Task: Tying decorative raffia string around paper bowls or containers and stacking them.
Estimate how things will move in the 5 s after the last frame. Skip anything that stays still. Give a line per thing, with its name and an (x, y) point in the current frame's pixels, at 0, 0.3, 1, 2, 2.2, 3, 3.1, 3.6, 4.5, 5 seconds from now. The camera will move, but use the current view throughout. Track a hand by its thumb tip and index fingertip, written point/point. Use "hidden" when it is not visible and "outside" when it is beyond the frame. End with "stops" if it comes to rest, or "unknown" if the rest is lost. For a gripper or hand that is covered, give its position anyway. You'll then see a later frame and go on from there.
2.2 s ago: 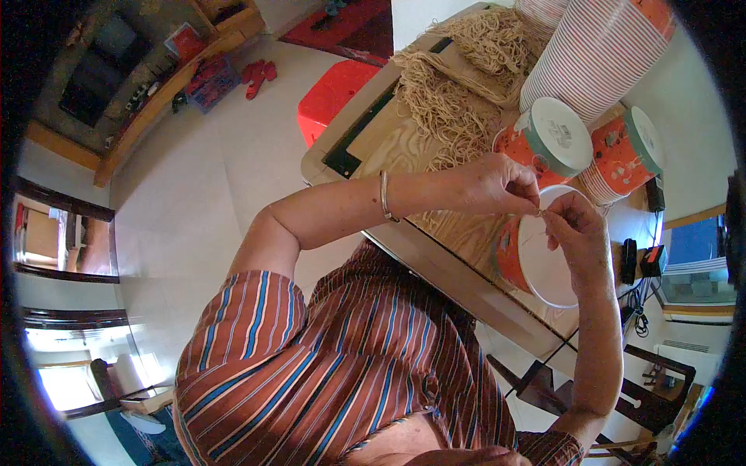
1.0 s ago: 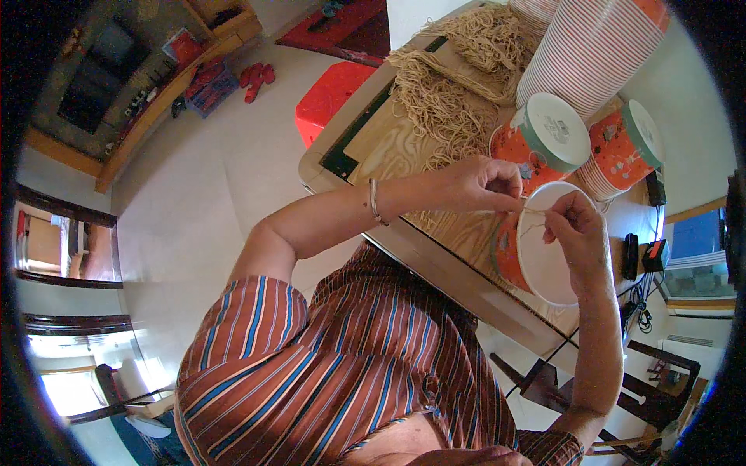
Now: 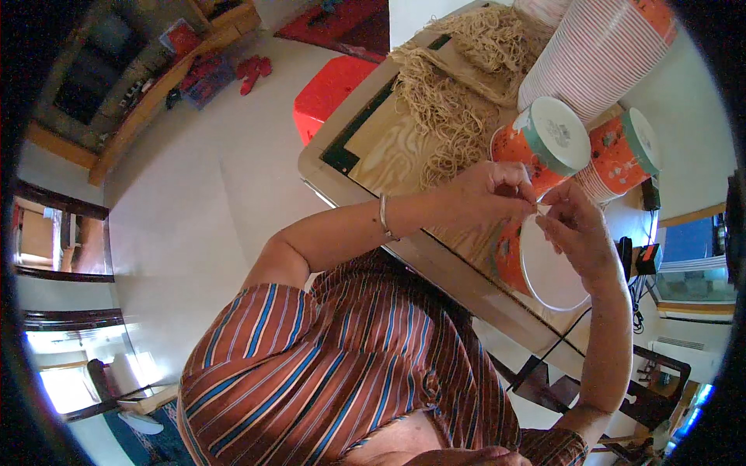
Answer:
orange paper bowl with white interior: (542, 256) (544, 255) (546, 247) (561, 260) (566, 255) (582, 252) (577, 252) (574, 234) (582, 236) (582, 236)
piece of tan raffia string: (539, 210) (546, 217) (548, 221) (556, 244) (573, 258) (596, 248) (598, 258) (601, 275) (585, 209) (566, 212)
left hand: (529, 217)/(531, 208) (527, 223)/(525, 217) (515, 224)/(519, 224) (524, 218)/(545, 217) (514, 254)/(532, 252) (586, 253)/(603, 239) (570, 258)/(575, 258) (532, 265)/(542, 260) (558, 199)/(548, 208) (559, 217)/(546, 202)
right hand: (544, 215)/(551, 215) (559, 222)/(559, 232) (573, 220)/(573, 233) (585, 255)/(589, 254) (593, 268)/(595, 264) (614, 258)/(602, 268) (617, 267)/(605, 279) (624, 266)/(624, 263) (601, 239)/(591, 234) (568, 219)/(575, 185)

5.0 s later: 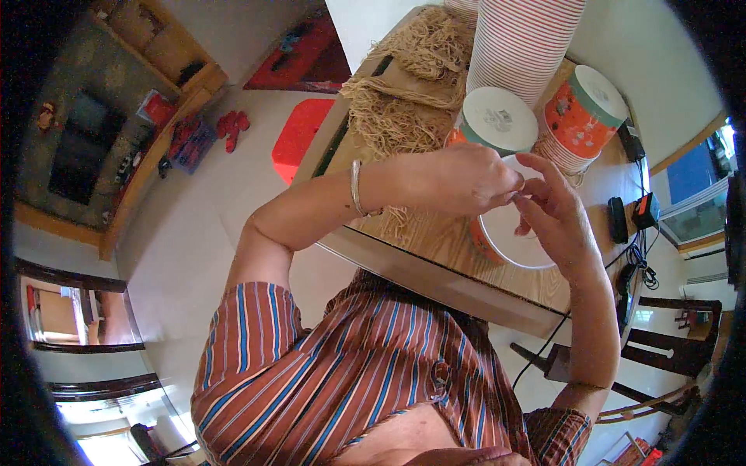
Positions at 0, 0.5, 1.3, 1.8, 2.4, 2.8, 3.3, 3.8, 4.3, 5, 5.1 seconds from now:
piece of tan raffia string: (516, 195) (527, 175) (527, 189) (520, 191) (508, 196) (513, 185) (519, 187) (514, 194) (513, 185) (513, 192) (513, 193)
left hand: (510, 201)/(496, 190) (497, 172)/(488, 178) (501, 162)/(510, 161) (493, 199)/(498, 201) (496, 201)/(495, 193) (493, 178)/(494, 173) (515, 170)/(495, 199) (510, 181)/(495, 200) (506, 180)/(499, 185) (503, 192)/(500, 189) (502, 193)/(499, 190)
right hand: (519, 200)/(519, 166) (552, 191)/(547, 193) (542, 198)/(536, 199) (546, 198)/(540, 201) (507, 201)/(508, 178) (525, 198)/(525, 201) (527, 200)/(527, 200) (517, 202)/(522, 200) (522, 192)/(523, 192) (520, 198)/(521, 199) (519, 200)/(520, 202)

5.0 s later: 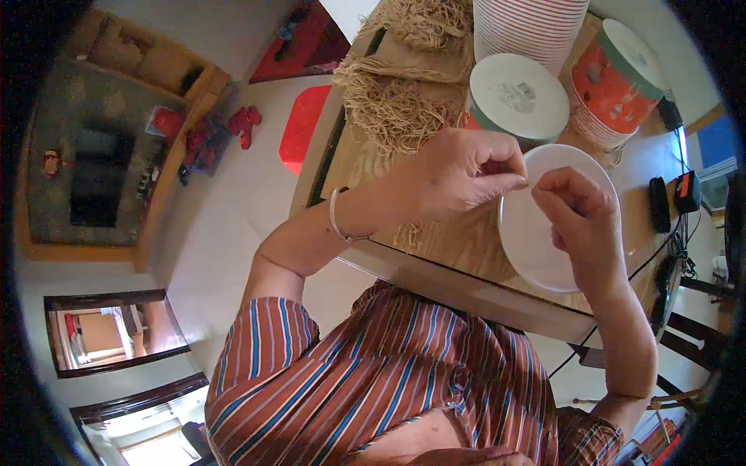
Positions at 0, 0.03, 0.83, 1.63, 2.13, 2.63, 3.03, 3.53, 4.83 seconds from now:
piece of tan raffia string: (530, 186) (530, 187) (518, 196) (518, 192) (514, 193) (512, 191) (525, 188) (537, 175) (534, 207)
left hand: (517, 187)/(514, 183) (516, 189)/(514, 184) (494, 185)/(500, 171) (496, 192)/(501, 178) (493, 193)/(499, 183) (477, 176)/(481, 169) (510, 178)/(516, 168) (538, 167)/(541, 162) (515, 225)/(516, 217)
right hand: (538, 193)/(540, 195) (538, 196)/(539, 198) (532, 201)/(533, 207) (531, 196)/(531, 200) (525, 194)/(524, 198) (516, 201)/(516, 202) (518, 201)/(515, 202) (532, 208)/(517, 171) (530, 180)/(530, 200)

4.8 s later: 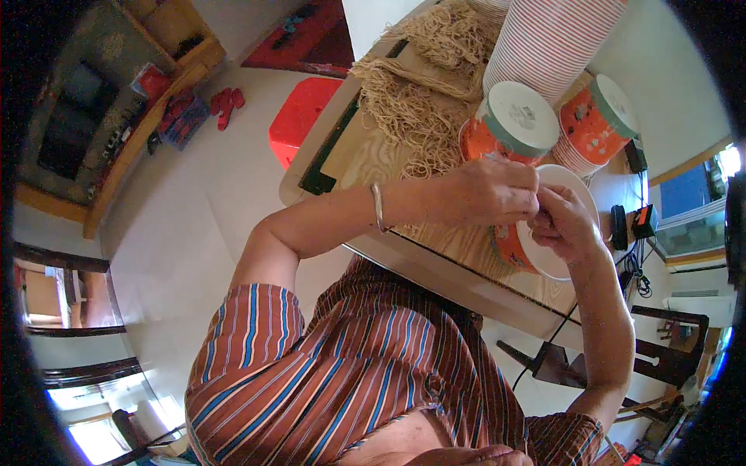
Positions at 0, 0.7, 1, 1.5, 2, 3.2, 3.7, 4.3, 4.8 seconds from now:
piece of tan raffia string: (537, 207) (529, 190) (530, 188) (531, 190) (532, 193) stops
left hand: (523, 219)/(525, 212) (524, 187)/(519, 181) (527, 188)/(523, 180) (523, 197)/(523, 190) (523, 198)/(525, 191) (522, 193)/(525, 192) (526, 192)/(527, 196) (530, 198)/(529, 197) (529, 198)/(530, 198)

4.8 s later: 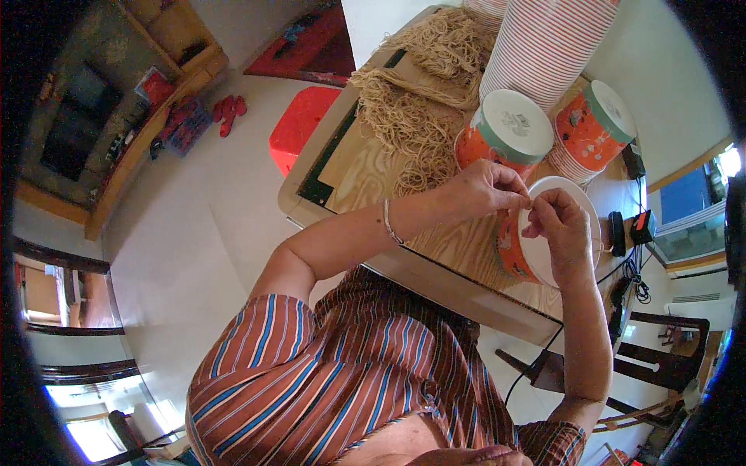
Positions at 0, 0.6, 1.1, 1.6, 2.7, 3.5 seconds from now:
right hand: (538, 199)/(533, 204) (531, 213)/(531, 211) (536, 212)/(540, 210) stops

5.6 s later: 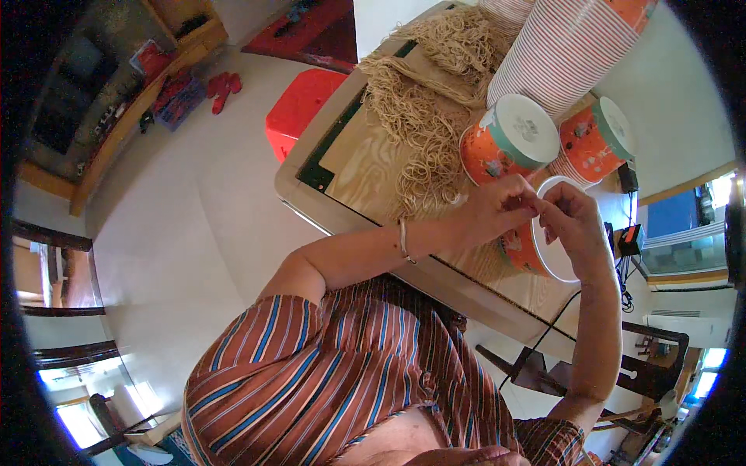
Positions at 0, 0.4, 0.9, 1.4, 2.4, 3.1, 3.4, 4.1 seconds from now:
piece of tan raffia string: (537, 207) (539, 208) (533, 209) (532, 206) (537, 206) (554, 208) (585, 210) (515, 194)
left hand: (533, 218)/(533, 208) (523, 217)/(524, 207) (522, 221)/(526, 211) (520, 220)/(524, 210) (522, 222)/(525, 213) (531, 213)/(530, 207) (531, 207)/(530, 202) (518, 193)/(520, 183)
right hand: (537, 201)/(544, 210) (549, 191)/(552, 189) (533, 211)/(545, 206) (535, 206)/(541, 212) (542, 201)/(544, 188) (576, 216)/(582, 198) (627, 224)/(626, 227) (563, 200)/(561, 199)

